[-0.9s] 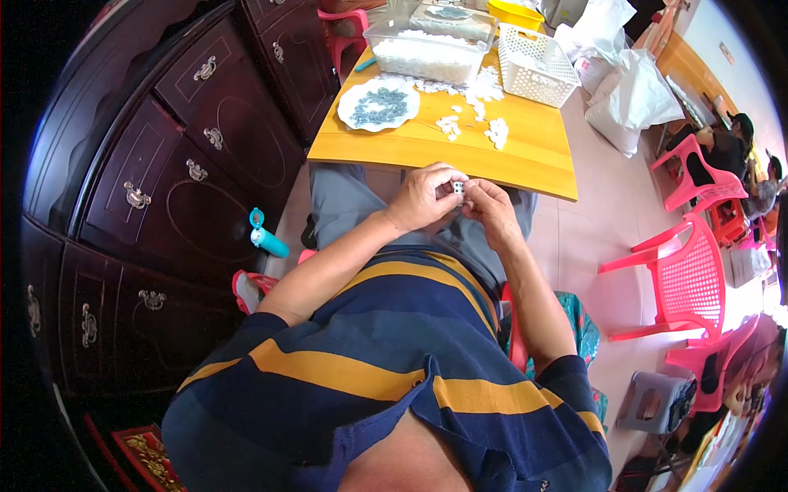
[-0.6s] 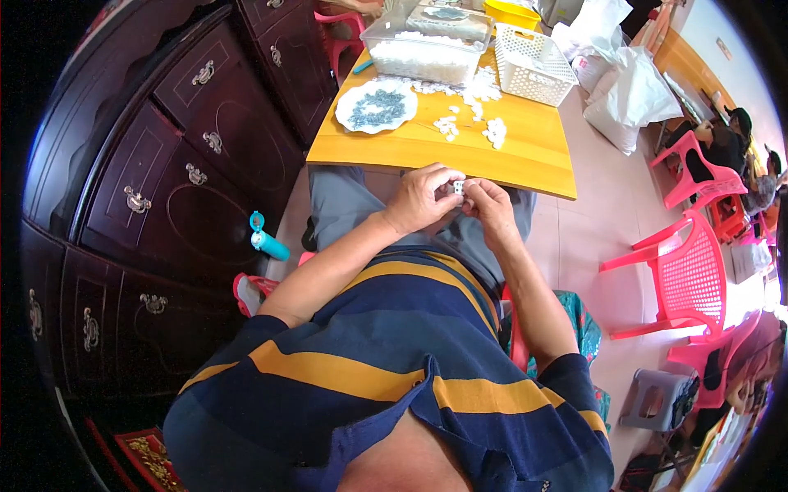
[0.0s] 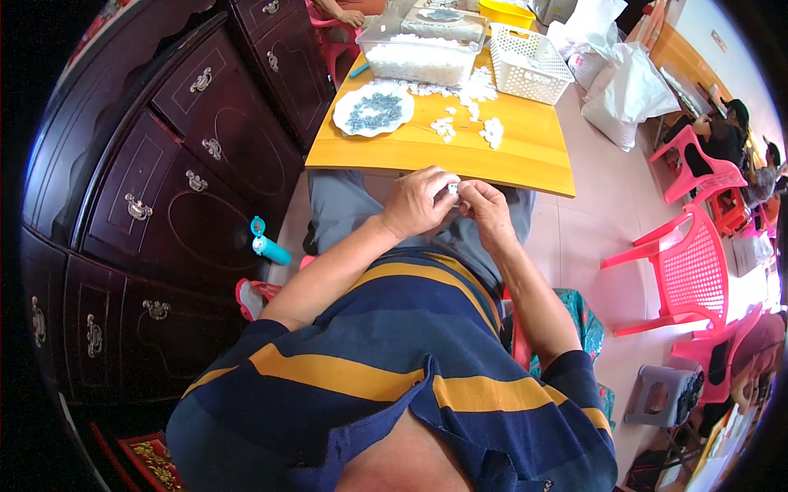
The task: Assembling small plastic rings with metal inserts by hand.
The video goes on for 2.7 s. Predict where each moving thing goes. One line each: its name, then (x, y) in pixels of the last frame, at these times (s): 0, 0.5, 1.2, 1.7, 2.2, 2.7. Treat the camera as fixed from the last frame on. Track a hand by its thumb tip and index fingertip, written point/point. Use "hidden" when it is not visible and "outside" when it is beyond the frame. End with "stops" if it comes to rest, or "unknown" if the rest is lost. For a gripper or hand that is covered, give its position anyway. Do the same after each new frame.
small white plastic piece: (453, 188) (452, 189) (452, 189) (496, 165) (525, 160) (523, 157)
left hand: (455, 192)/(455, 183) (456, 196)/(455, 184) (456, 192)/(452, 186) (458, 166)/(458, 148) (464, 139)/(465, 124) (472, 158)/(463, 156)
right hand: (463, 185)/(456, 192) (462, 185)/(456, 192) (460, 188)/(455, 195) (503, 162)/(504, 169) (529, 156)/(535, 159) (532, 148)/(538, 152)

